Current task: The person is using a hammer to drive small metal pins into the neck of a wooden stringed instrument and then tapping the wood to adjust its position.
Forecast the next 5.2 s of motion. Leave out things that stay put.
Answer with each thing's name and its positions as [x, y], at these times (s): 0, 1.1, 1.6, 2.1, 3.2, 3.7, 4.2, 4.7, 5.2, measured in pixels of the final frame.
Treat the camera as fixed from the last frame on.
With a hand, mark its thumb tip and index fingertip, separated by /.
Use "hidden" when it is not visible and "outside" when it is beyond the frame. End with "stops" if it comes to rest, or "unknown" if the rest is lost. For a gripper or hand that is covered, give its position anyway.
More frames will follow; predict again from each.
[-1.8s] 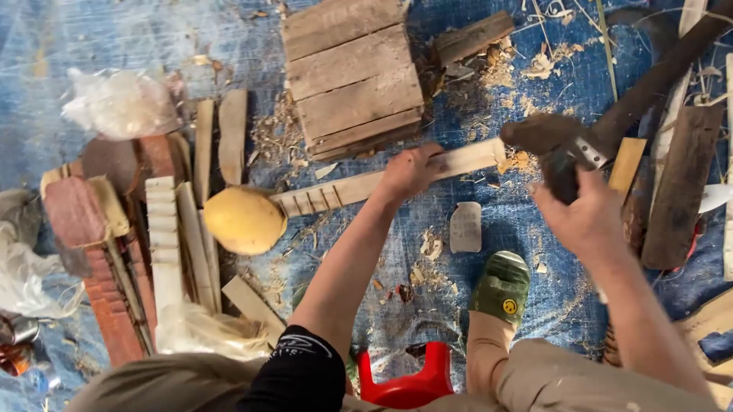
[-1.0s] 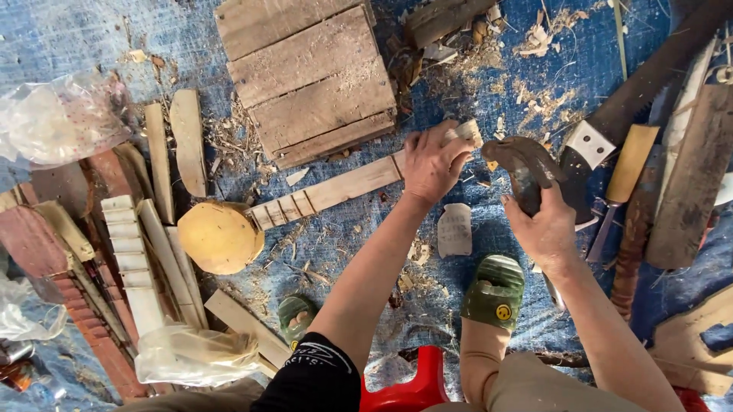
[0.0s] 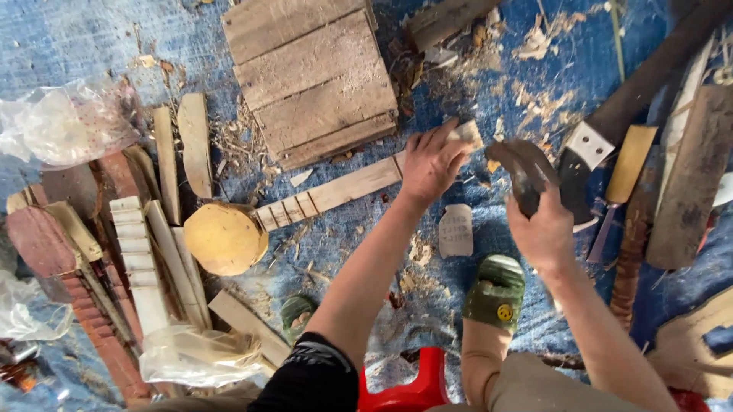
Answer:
claw hammer: [530, 195] [529, 194] [533, 177] [509, 182] [508, 182] [516, 176] [505, 167] [550, 183] [524, 179]
left hand: [465, 152]/[467, 144] [438, 170]/[436, 141] [438, 170]/[436, 139] [436, 171]/[432, 145] [437, 173]/[426, 156] [435, 169]/[428, 144] [427, 174]/[429, 144] [447, 173]/[436, 144] [477, 152]/[474, 146]
right hand: [513, 192]/[529, 178] [507, 196]/[520, 192] [508, 190]/[524, 187] [503, 197]/[515, 188] [503, 195]/[522, 180] [511, 191]/[526, 169] [510, 174]/[521, 160] [528, 196]/[546, 193] [509, 193]/[523, 192]

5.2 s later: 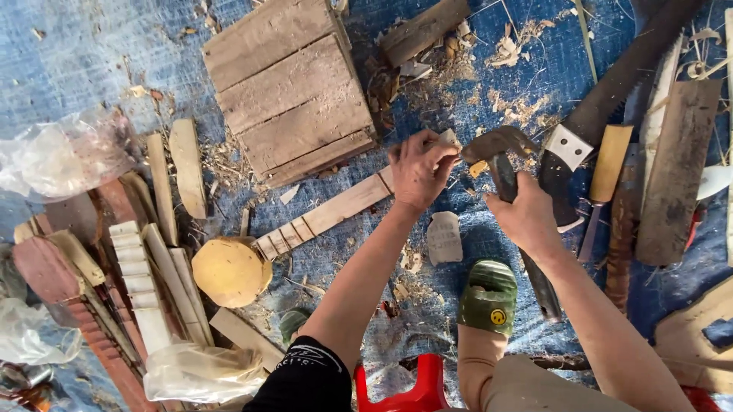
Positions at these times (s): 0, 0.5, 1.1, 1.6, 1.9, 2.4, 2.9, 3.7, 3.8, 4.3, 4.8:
claw hammer: [505, 181] [503, 184] [500, 187] [493, 184] [502, 185] [496, 190] [489, 169] [498, 163] [509, 168] [514, 190] [500, 188]
left hand: [458, 157]/[454, 151] [453, 156]/[450, 153] [454, 156]/[451, 148] [450, 156]/[446, 151] [447, 152]/[446, 150] [452, 169]/[444, 139] [446, 163]/[439, 130] [445, 163]/[439, 130] [446, 162]/[440, 130] [450, 159]/[445, 149] [450, 155]/[445, 152]
right hand: [492, 196]/[506, 194] [495, 190]/[510, 176] [486, 196]/[507, 185] [485, 197]/[495, 182] [494, 190]/[504, 187] [492, 194]/[509, 187] [467, 188]/[492, 180] [485, 181]/[505, 179] [494, 179]/[509, 171] [494, 201]/[514, 184] [488, 195]/[507, 176]

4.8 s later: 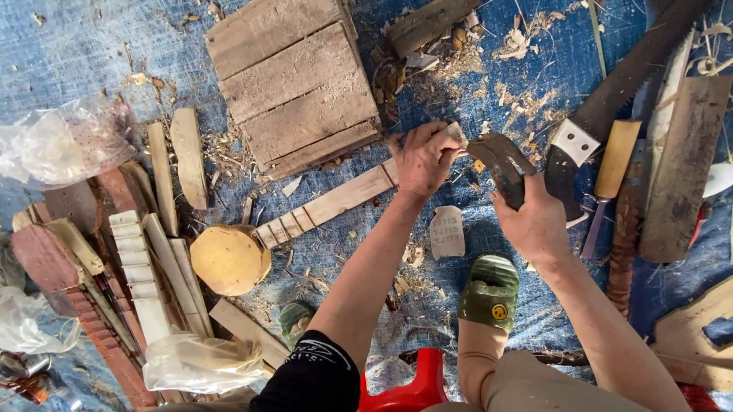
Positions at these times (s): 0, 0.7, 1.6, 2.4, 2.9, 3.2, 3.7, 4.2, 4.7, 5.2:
claw hammer: [511, 183] [490, 180] [519, 162] [512, 177] [504, 177] [530, 162] [513, 145] [512, 152] [520, 173] [516, 177]
left hand: [459, 149]/[454, 145] [453, 149]/[449, 147] [452, 159]/[448, 125] [454, 155]/[456, 140] [452, 154]/[456, 141] [454, 157]/[447, 139] [456, 161]/[443, 138] [461, 155]/[441, 139] [456, 148]/[451, 144] [456, 147]/[452, 144]
right hand: [498, 190]/[518, 171] [492, 189]/[498, 191] [497, 183]/[519, 179] [501, 192]/[518, 180] [483, 194]/[507, 190] [494, 169]/[520, 160] [497, 168]/[520, 152] [500, 175]/[519, 163] [506, 192]/[526, 182] [500, 193]/[521, 186]

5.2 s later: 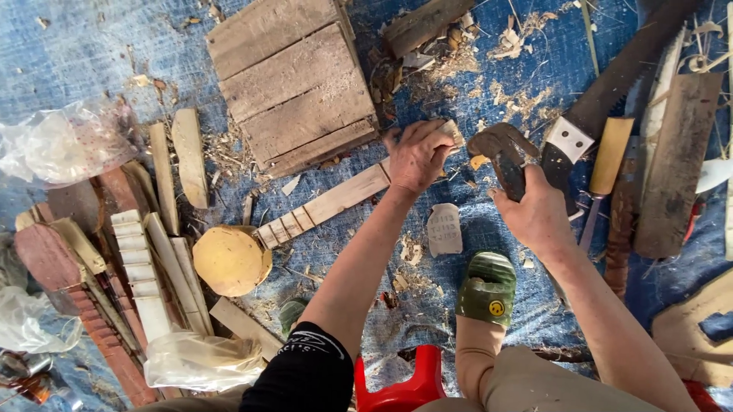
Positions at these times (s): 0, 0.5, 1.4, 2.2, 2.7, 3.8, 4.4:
claw hammer: [512, 174] [498, 175] [499, 184] [491, 173] [505, 169] [485, 174] [530, 211]
wooden stringed instrument with round yellow body: [324, 207] [319, 207] [318, 212] [318, 208] [318, 208] [313, 210] [315, 193]
left hand: [453, 146]/[449, 142] [455, 150]/[455, 142] [449, 158]/[452, 137] [436, 164]/[429, 131] [434, 164]/[428, 131] [431, 167]/[426, 135] [397, 178]/[393, 161]
right hand: [497, 190]/[517, 183] [491, 185]/[505, 164] [489, 193]/[507, 180] [483, 180]/[498, 181] [483, 184]/[501, 176] [484, 184]/[498, 175] [527, 225]/[541, 214]

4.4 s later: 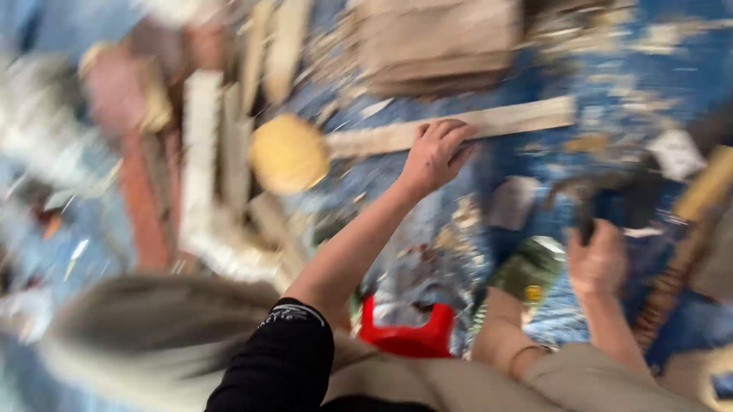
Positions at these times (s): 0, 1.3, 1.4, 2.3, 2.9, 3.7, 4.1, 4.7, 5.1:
claw hammer: [586, 217] [568, 236] [569, 239] [614, 218] stops
wooden stringed instrument with round yellow body: [395, 137] [413, 154] stops
small shiny metal ring fitting: hidden hidden hidden [558, 210] [553, 195] [558, 162] [567, 130] [557, 123] [551, 127]
small metal pin: hidden hidden hidden hidden hidden [547, 168] [539, 162] [524, 164] hidden
left hand: [471, 149]/[475, 129] [513, 110]/[507, 104] [509, 107]/[507, 108] [543, 211]/[547, 209] [538, 196]/[545, 198] [549, 169]/[550, 165] [531, 166]/[531, 157] [516, 164]/[517, 156] [534, 145]/[543, 129]
right hand: [574, 234]/[593, 225] [542, 232]/[571, 234] [542, 228]/[569, 230] [579, 217]/[574, 198] [570, 197]/[566, 184] [569, 171]/[563, 158] [573, 135]/[570, 124] [565, 128]/[559, 119] [561, 128]/[556, 123]

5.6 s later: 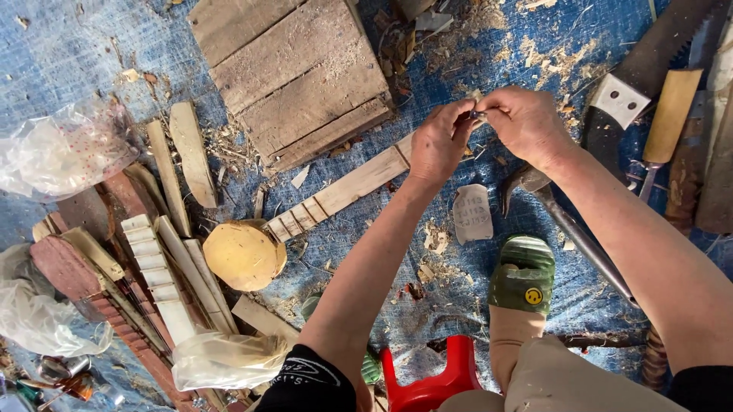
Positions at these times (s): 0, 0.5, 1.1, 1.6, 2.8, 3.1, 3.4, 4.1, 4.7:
claw hammer: [560, 219] [560, 219] [560, 219] [560, 219] [539, 166] [533, 159] [526, 160] [521, 156] [532, 155]
right hand: [491, 113]/[482, 109] [488, 114]/[485, 107] [488, 113]/[485, 106] [544, 224]/[557, 209] [522, 175]/[540, 172] [518, 169]/[539, 170] [515, 175]/[530, 174] [512, 170]/[527, 176] [516, 169]/[534, 174]

